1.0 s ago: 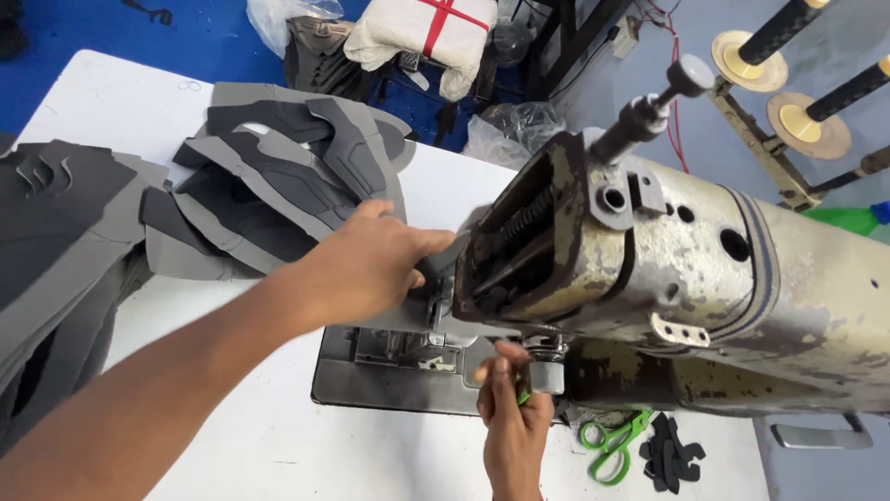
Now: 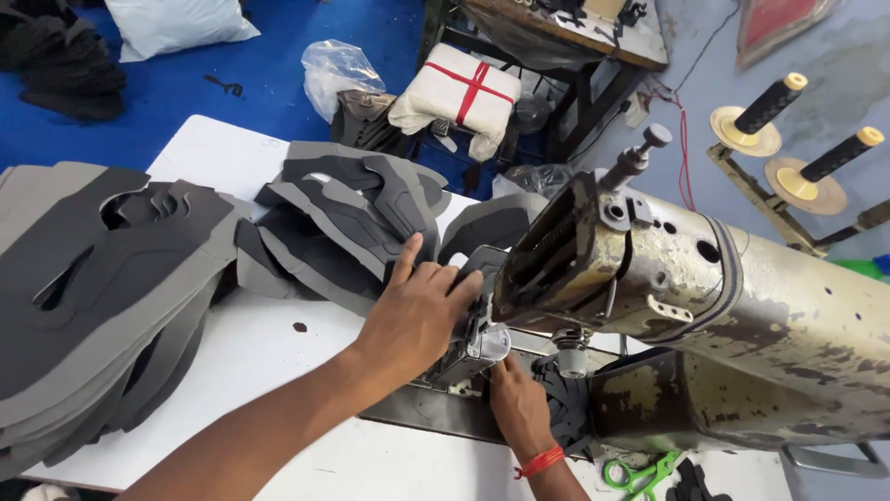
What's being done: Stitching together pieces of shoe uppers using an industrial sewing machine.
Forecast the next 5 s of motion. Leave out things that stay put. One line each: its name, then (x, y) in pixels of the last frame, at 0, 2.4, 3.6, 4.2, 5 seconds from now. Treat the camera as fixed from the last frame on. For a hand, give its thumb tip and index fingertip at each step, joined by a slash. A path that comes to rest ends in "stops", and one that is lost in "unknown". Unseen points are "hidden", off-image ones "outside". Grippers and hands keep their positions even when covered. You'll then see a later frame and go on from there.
green thread snips: hidden hidden (485, 484) (479, 484) (550, 497)
grey and black shoe upper: (476, 271) (453, 286) stops
grey and black shoe upper: (97, 278) (474, 449) (415, 444) (417, 443) (441, 449)
left hand: (449, 306)/(477, 270) outside/(396, 480) (399, 495)/(405, 489) outside/(408, 486) outside/(413, 474)
right hand: (498, 380)/(494, 355) outside/(499, 495) (435, 480)/(448, 458) (426, 481)/(444, 450) (511, 486)/(521, 457)

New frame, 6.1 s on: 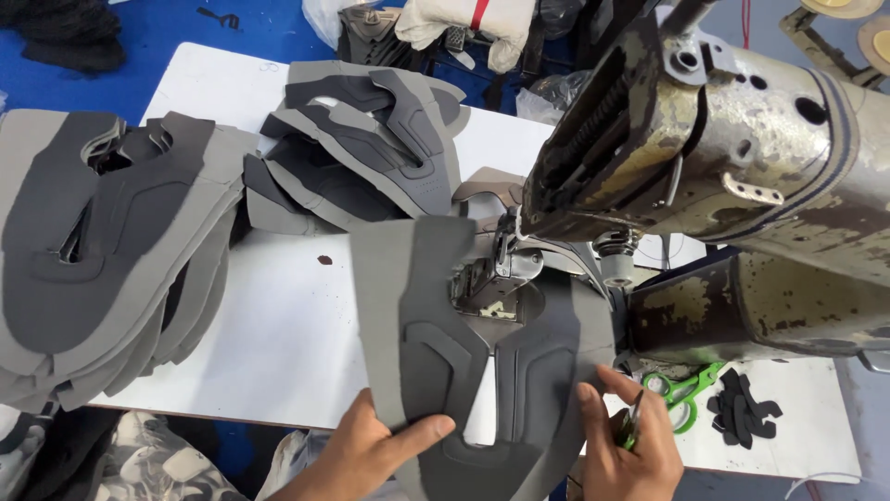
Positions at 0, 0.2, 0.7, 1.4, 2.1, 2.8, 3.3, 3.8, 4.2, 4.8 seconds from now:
green thread snips: (630, 422) (622, 420) (555, 389) (564, 396) (580, 415) (533, 332) (527, 297) (544, 298) (548, 298) (553, 274)
grey and black shoe upper: (480, 365) (470, 361) (462, 390) (479, 393) (510, 377) (437, 309) (437, 281) (441, 303) (439, 305) (460, 288)
left hand: (445, 427)/(441, 397) (432, 416)/(424, 403) (437, 450)/(436, 416) (449, 468)/(450, 422) (515, 374)/(490, 364) (485, 273)/(484, 272) (487, 248)/(486, 252) (485, 257)/(486, 256) (477, 276)/(470, 259) (483, 247)/(474, 230)
right hand: (584, 388)/(608, 371) (578, 378)/(604, 358) (501, 391)/(509, 350) (505, 393)/(519, 363) (527, 389)/(544, 373) (483, 322)/(497, 341) (483, 282)/(493, 296) (501, 286)/(515, 292) (499, 284)/(516, 278) (514, 256)/(520, 269)

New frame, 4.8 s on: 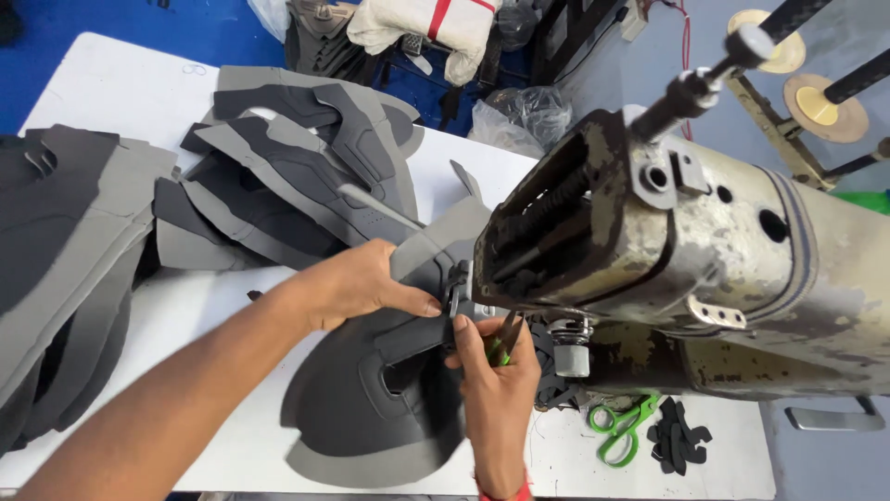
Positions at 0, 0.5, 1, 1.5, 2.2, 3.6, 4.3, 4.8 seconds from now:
green thread snips: (503, 342) (539, 405) (572, 464) (562, 473) (563, 431) hidden (331, 380) (320, 428)
grey and black shoe upper: (387, 212) (387, 212) (387, 212) (387, 212) (387, 212) (303, 203) (228, 252) (284, 160)
grey and black shoe upper: (403, 355) (462, 377) (463, 373) (467, 371) (458, 338) (449, 327) (397, 332) (397, 332)
left hand: (430, 314)/(423, 285) (447, 352)/(445, 341) (442, 372)/(438, 358) (442, 381)/(432, 350) (444, 341)/(437, 310) (344, 263)/(344, 237) (307, 339)/(282, 304) (241, 279)/(230, 207)
right hand: (463, 322)/(470, 333) (589, 412)/(562, 397) (503, 447)/(549, 397) (497, 449)/(544, 402) (507, 407)/(543, 369) (464, 431)/(445, 432) (324, 343)/(317, 366) (297, 433)/(305, 411)

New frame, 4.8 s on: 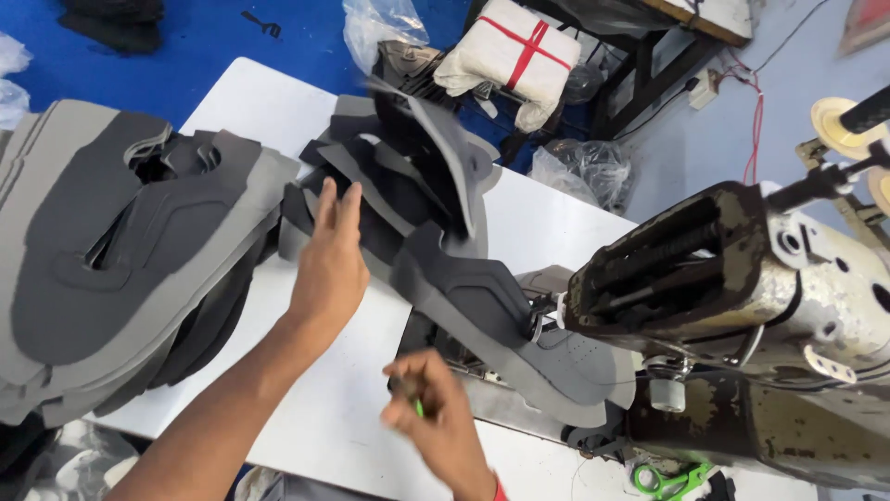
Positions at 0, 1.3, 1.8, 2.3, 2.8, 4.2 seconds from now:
green thread snips: (410, 397) (575, 398) (599, 436) (611, 406) (581, 394) (606, 370)
grey and black shoe upper: (424, 156) (478, 170) stops
grey and black shoe upper: (501, 320) (521, 321) (536, 333) (539, 322) (540, 308) (550, 302)
left hand: (351, 256)/(356, 192) (508, 317)/(505, 289) (508, 400)/(506, 337) (514, 362)/(508, 313) (522, 316)/(533, 275) (523, 279)/(572, 261)
right hand: (392, 397)/(396, 380) (543, 370)/(564, 342) (560, 422)/(591, 383) (577, 390)/(602, 358) (556, 381)/(565, 352) (576, 350)/(577, 342)

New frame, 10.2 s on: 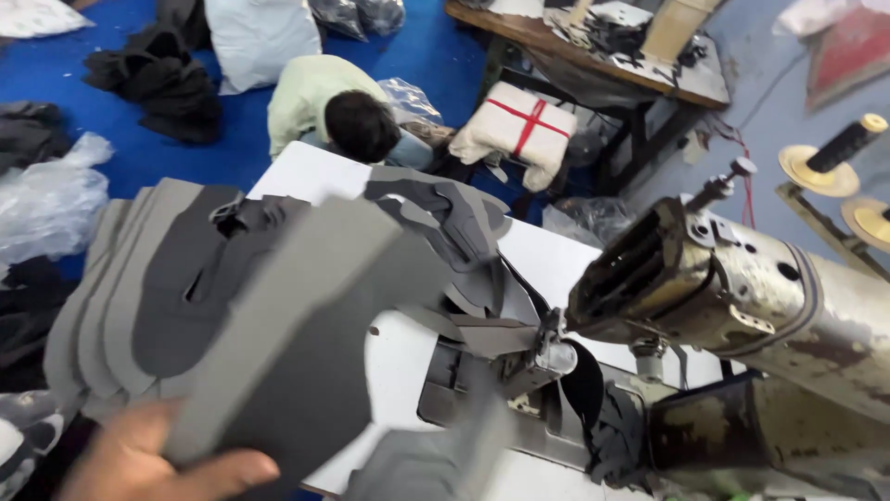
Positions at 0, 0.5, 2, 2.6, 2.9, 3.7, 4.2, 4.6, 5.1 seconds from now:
green thread snips: hidden hidden (611, 491) outside outside outside outside (582, 473) (582, 471)
grey and black shoe upper: (334, 383) (528, 444) (511, 460) (524, 456) (526, 459) (524, 455) (521, 455) (514, 452) (506, 456)
left hand: (243, 465)/(242, 397) outside/(505, 471) outside/(487, 486) outside/(483, 473) (488, 499)/(483, 464) (487, 497)/(482, 467) (490, 500)/(487, 471) outside/(499, 482) outside/(495, 492)

